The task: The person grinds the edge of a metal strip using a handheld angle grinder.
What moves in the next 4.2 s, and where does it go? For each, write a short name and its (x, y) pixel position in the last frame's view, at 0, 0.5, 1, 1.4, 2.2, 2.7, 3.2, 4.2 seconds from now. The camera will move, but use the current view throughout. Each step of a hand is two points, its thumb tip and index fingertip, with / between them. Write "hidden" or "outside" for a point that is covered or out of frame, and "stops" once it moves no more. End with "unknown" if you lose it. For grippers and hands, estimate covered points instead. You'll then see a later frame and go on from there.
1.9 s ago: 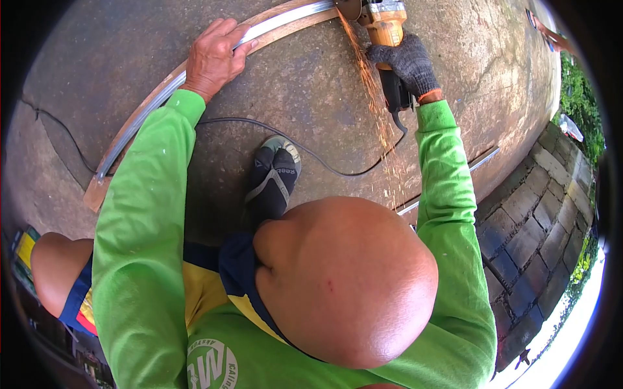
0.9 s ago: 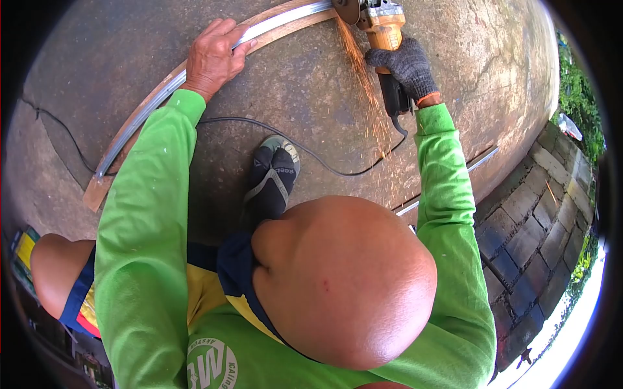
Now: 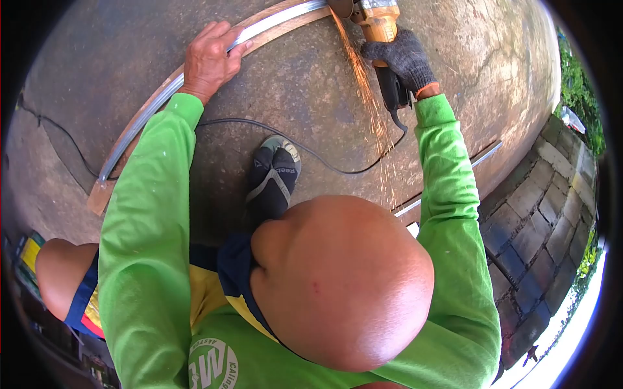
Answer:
orange and black angle grinder: (381, 36) (382, 37) (381, 36) (382, 35) (395, 42) (387, 38) stops
left hand: (248, 43)/(243, 29) (247, 43)/(242, 29) (247, 43)/(242, 29) (247, 43)/(243, 30) (250, 42)/(250, 12) stops
right hand: (363, 47)/(376, 44) (364, 51)/(376, 43) (364, 48)/(378, 41) (364, 46)/(379, 41) (379, 55)/(388, 49) (371, 54)/(380, 44) stops

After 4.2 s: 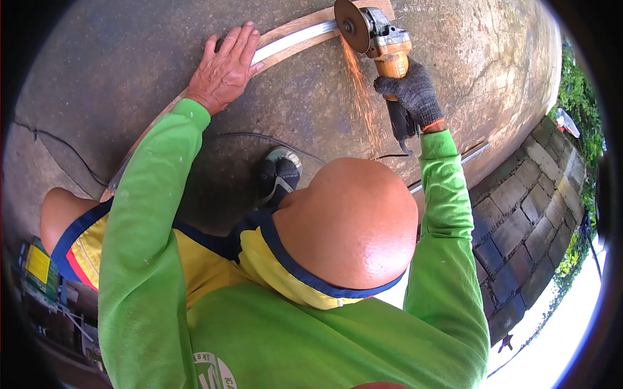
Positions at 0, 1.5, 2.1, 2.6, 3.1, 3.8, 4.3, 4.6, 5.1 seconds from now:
orange and black angle grinder: (391, 66) (388, 61) (391, 69) (390, 68) (389, 67) (389, 66) (389, 65) (388, 66) (410, 105)
right hand: (374, 84)/(385, 69) (370, 78)/(382, 64) (373, 85)/(384, 71) (372, 87)/(383, 72) (370, 84)/(381, 69) (371, 84)/(382, 69) (370, 81)/(380, 68) (371, 82)/(381, 71) (396, 108)/(392, 105)

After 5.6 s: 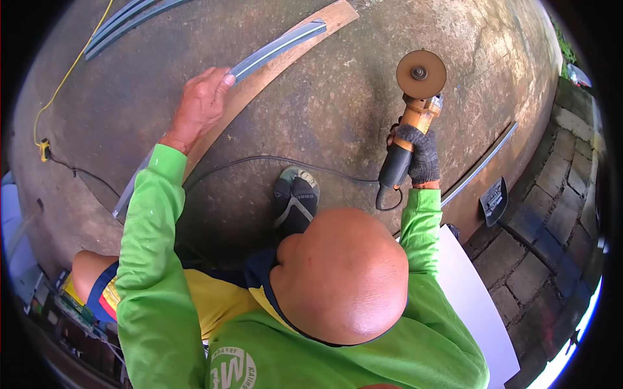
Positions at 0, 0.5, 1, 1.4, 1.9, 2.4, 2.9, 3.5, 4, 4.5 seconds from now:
orange and black angle grinder: (415, 121) (425, 142) (421, 150) (415, 150) (422, 154) (415, 151) (390, 109) (373, 99) (371, 97) (376, 103)
silver metal strip: (201, 98) (156, 47) (142, 99) (150, 66) (171, 77) (179, 84) (180, 96) stops
left hand: (231, 76)/(231, 73) (230, 46)/(207, 46) (212, 85)/(197, 80) (221, 52)/(211, 38) (216, 65)/(203, 56) (213, 76)/(207, 66) (216, 91)/(206, 82) stops
right hand: (402, 128)/(400, 122) (414, 149)/(412, 143) (409, 157)/(409, 151) (402, 158)/(402, 151) (410, 160)/(409, 155) (402, 159)/(401, 154) (378, 131)/(385, 106) (364, 123)/(370, 95) (364, 122)/(368, 93) (369, 126)/(374, 99)

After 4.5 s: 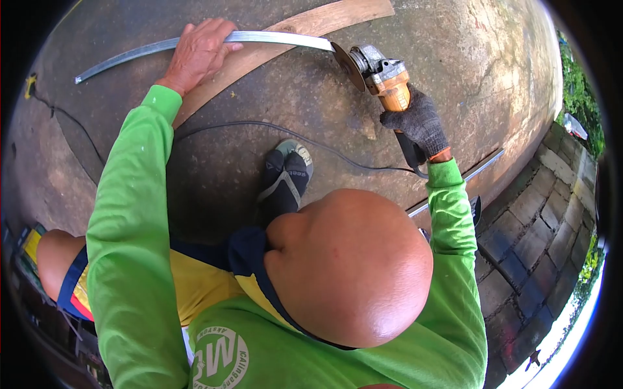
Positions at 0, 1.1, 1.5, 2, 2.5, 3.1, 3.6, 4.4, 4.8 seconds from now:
orange and black angle grinder: (393, 97) (418, 113) (423, 94) (420, 79) (414, 81) (413, 82) stops
silver metal strip: (198, 39) (219, 27) (274, 29) (289, 46) (292, 49) (292, 51) stops
left hand: (235, 43)/(228, 35) (276, 13)/(261, 3) (323, 16)/outside (344, 31)/(341, 12) (343, 36)/(338, 24) (343, 39)/(336, 29) (341, 40)/(336, 30) (341, 42)/(336, 31) (343, 46)/(339, 32)
right hand: (382, 117)/(391, 93) (402, 119)/(403, 117) (400, 96)/(408, 96) (393, 79)/(407, 80) (388, 83)/(403, 86) (387, 84)/(402, 87) (385, 84)/(401, 86) (387, 86)/(402, 87) (388, 88)/(404, 91)

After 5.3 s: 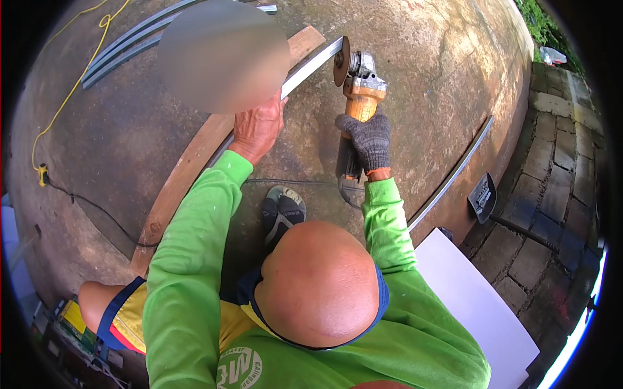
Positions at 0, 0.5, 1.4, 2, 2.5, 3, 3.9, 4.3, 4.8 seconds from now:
orange and black angle grinder: (361, 108) (387, 136) (399, 147) (406, 154) (418, 162) (421, 166) (411, 155) (407, 158) (405, 140)
silver metal strip: (248, 123) (184, 108) (154, 138) (148, 141) (138, 126) (227, 64) (151, 117) (157, 114) (143, 120)
left hand: (285, 99)/(276, 89) (224, 79)/(212, 79) (200, 126)/(196, 118) (208, 127)/(201, 121) (220, 115)/(205, 112) (296, 30)/(292, 18) (149, 107)/(134, 105) (143, 101)/(132, 106) (155, 115)/(146, 103)
right hand: (338, 120)/(357, 114) (375, 143)/(373, 141) (389, 152)/(386, 149) (396, 159)/(394, 153) (406, 167)/(404, 161) (411, 172)/(408, 165) (400, 164)/(397, 157) (396, 165)/(395, 155) (395, 145)/(392, 141)

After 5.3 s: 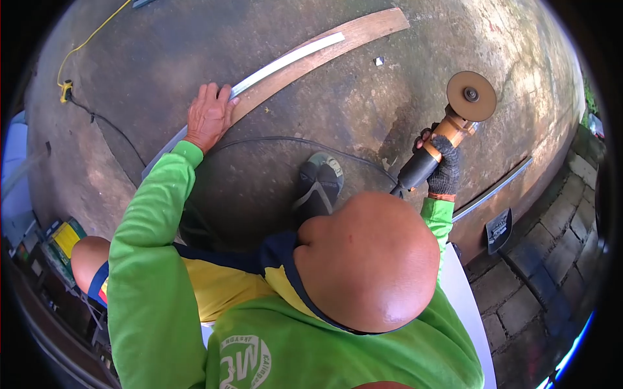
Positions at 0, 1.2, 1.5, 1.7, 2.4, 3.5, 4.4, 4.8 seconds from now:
orange and black angle grinder: (447, 133) (430, 111) (429, 84) (426, 64) (456, 82) (377, 28) stops
silver metal strip: (220, 100) (218, 102) (222, 96) (230, 88) (217, 96) (210, 102) (206, 103) (205, 103)
left hand: (236, 100)/(230, 87) (232, 110)/(232, 80) (251, 88)/(243, 61) (270, 73)/(267, 53) (261, 79)/(255, 63) (246, 85)/(240, 71) (243, 84)/(234, 77) (242, 83)/(233, 76)
right hand: (435, 139)/(432, 128) (417, 118)/(414, 106) (421, 96)/(412, 85) (417, 76)/(410, 68) (435, 106)/(443, 93) (381, 53)/(375, 37) (384, 49)/(378, 33) (382, 49)/(374, 30)

